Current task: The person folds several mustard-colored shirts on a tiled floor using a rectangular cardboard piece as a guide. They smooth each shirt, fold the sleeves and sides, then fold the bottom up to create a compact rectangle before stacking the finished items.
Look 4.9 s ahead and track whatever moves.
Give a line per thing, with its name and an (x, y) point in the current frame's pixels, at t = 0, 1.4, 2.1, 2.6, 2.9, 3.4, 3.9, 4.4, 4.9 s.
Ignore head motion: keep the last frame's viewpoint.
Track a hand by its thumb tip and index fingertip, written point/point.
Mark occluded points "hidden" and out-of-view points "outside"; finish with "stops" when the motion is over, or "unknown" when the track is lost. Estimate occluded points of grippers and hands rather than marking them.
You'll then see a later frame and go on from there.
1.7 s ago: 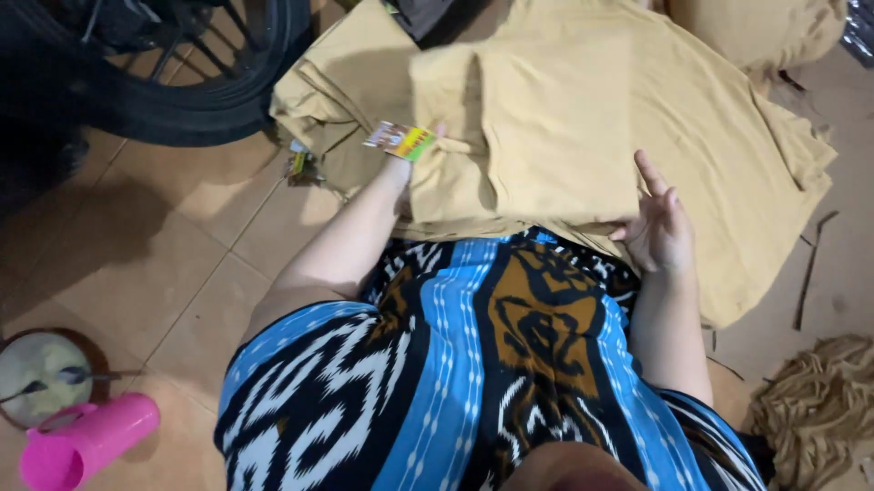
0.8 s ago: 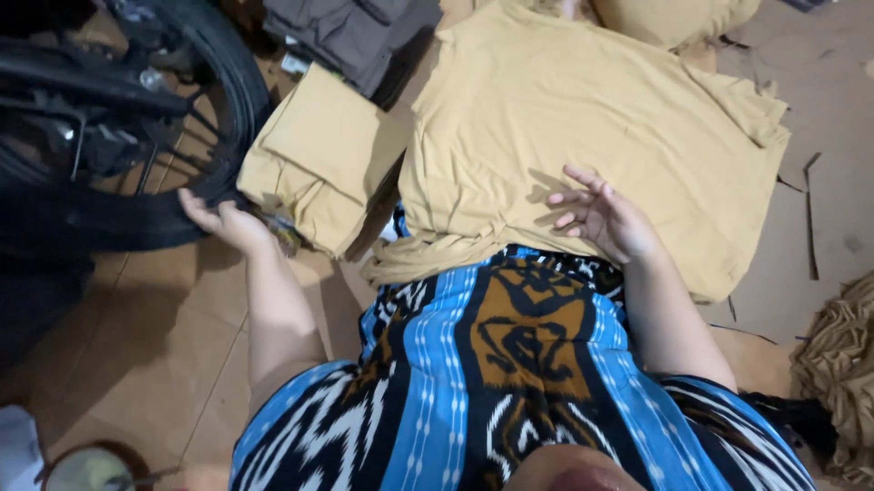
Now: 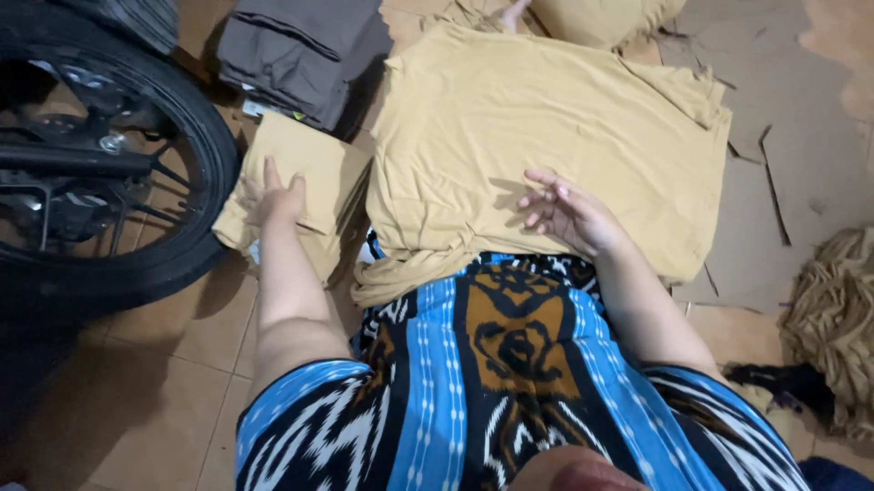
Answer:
mustard long-sleeved shirt: (546, 147) (585, 158) (568, 168) (570, 167) (568, 168) (567, 163) (554, 156) (549, 159) (547, 156)
left hand: (299, 175)/(267, 160) (394, 202)/(377, 185) (399, 205)/(392, 209) (414, 196)/(392, 212) (392, 195)/(384, 211) (382, 202)/(370, 193) (383, 206)/(372, 192) (392, 244)/(379, 240) (376, 248)/(383, 248)
right hand: (562, 188)/(531, 172) (727, 267)/(718, 279) (694, 274)/(711, 292) (686, 283)/(700, 300) (717, 279)/(720, 293) (757, 260)/(759, 270) (725, 262)/(726, 265) (693, 287)/(690, 280) (689, 292)/(695, 289)

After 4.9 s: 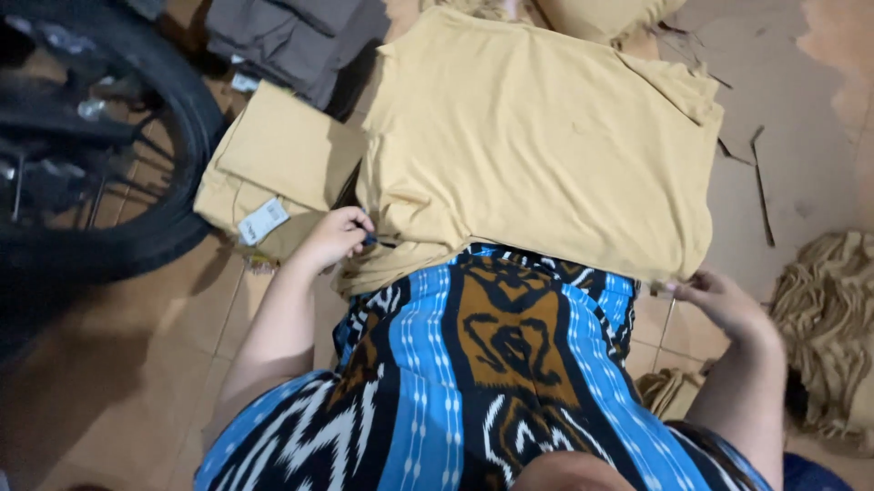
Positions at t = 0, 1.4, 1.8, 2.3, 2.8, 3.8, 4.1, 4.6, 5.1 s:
rectangular cardboard folding guide: hidden hidden (750, 212) (788, 189) (674, 94) (492, 109) (527, 104) stops
left hand: (362, 229)/(370, 229) (464, 156)/(449, 118) (447, 149)/(429, 110) (424, 150)/(402, 110) (376, 118)/(380, 125) (379, 112)/(367, 117) (434, 139)/(422, 138) (395, 141)/(392, 120) (409, 222)/(390, 227)
right hand: (672, 285)/(678, 282) (669, 115)/(687, 95) (682, 234)/(726, 213) (781, 232)/(774, 239) (662, 171)/(660, 173) (539, 183)/(521, 156) (526, 183)/(519, 150) (519, 182)/(514, 156) (500, 231)/(508, 201)

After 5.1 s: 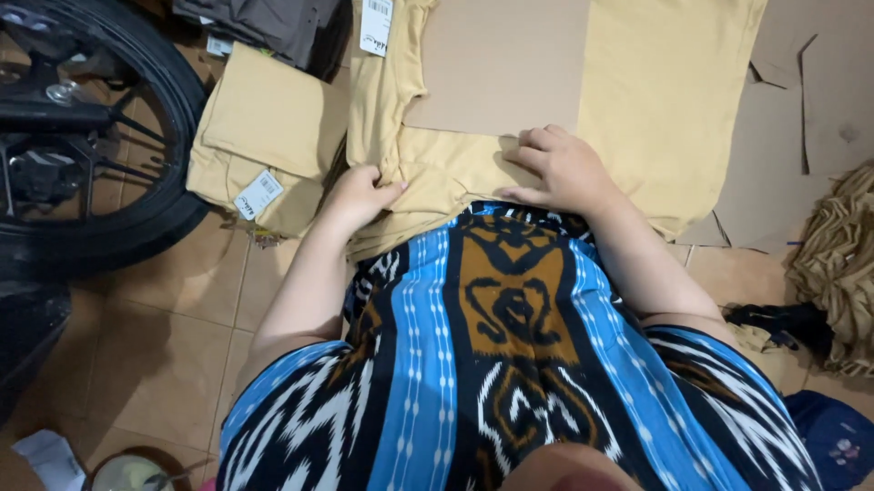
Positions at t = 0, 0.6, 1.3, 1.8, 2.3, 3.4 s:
mustard long-sleeved shirt: (553, 95) (547, 111) (552, 98) (555, 85) (564, 72) (566, 81)
left hand: (403, 191)/(385, 196) (419, 239)/(407, 226) (352, 300)/(345, 292) (406, 18)/outside (440, 117)/(471, 73) (441, 122)/(440, 73)
right hand: (502, 192)/(508, 158) (492, 201)/(512, 163) (647, 187)/(640, 166) (736, 107)/(735, 125) (732, 96)/(719, 119) (620, 107)/(623, 113)

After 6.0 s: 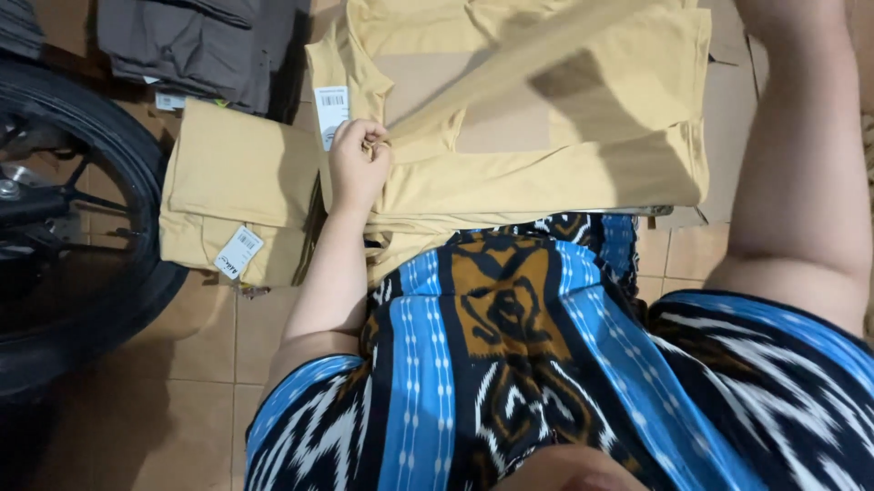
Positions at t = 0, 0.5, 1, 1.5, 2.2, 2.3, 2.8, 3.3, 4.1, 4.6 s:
mustard long-sleeved shirt: (519, 102) (527, 101) (521, 101) (507, 78) (514, 71) (514, 72) (520, 68) (525, 67) (519, 73) (510, 71)
left hand: (378, 149)/(383, 138) (382, 149)/(399, 151) (396, 147)/(388, 155) (313, 53)/(322, 44) (365, 13)/(369, 14) (371, 8)/(355, 1) outside outside (373, 123)/(356, 129) (374, 120)/(374, 111)

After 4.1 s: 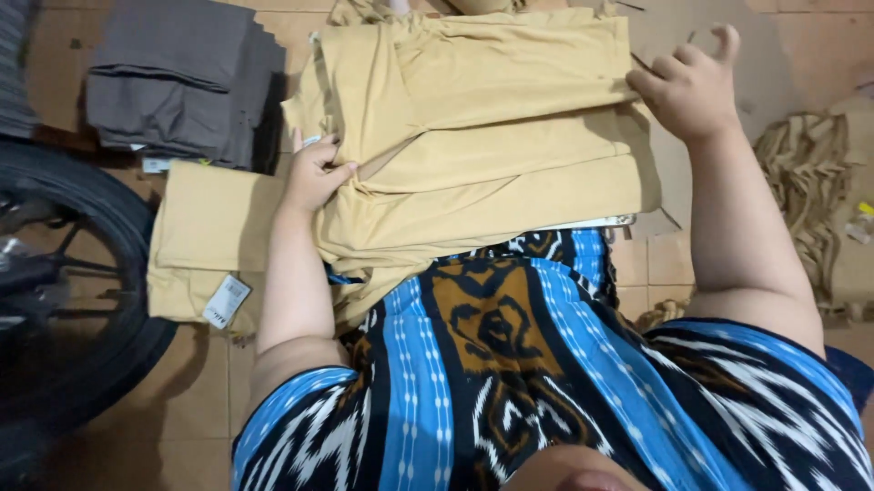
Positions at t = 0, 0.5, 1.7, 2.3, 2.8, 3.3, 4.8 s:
mustard long-sleeved shirt: (481, 109) (471, 108) (473, 184) (487, 170) (483, 157) (503, 167) (480, 141)
left hand: (354, 167)/(338, 174) (354, 163)/(353, 155) (343, 168)/(355, 159) (334, 179)/(339, 180) (358, 159)/(359, 164) (472, 189)/(439, 126) (347, 136)/(384, 113)
right hand: (642, 65)/(642, 85) (586, 113)/(599, 84) (609, 290)/(634, 178) (648, 154)/(658, 171) (608, 112)/(609, 120) (589, 122)/(606, 88) (595, 107)/(604, 70)

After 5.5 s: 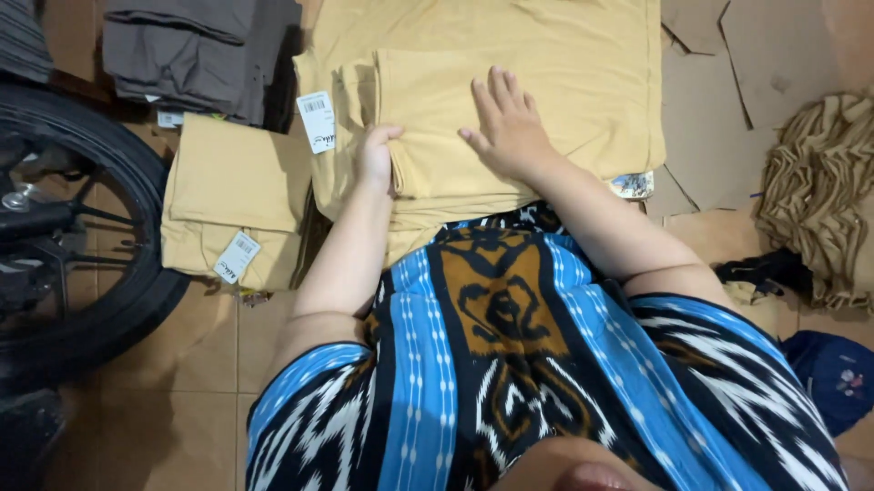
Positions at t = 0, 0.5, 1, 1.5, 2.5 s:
mustard long-sleeved shirt: (451, 125) (444, 134) (447, 128) (445, 137) (436, 104)
left hand: (398, 131)/(393, 120) (472, 115)/(464, 62) (436, 94)/(403, 60) (446, 114)/(437, 67) (440, 213)/(472, 205)
right hand: (459, 124)/(476, 75) (456, 135)/(461, 86) (468, 84)/(494, 39) (465, 182)/(465, 130) (504, 131)/(507, 102)

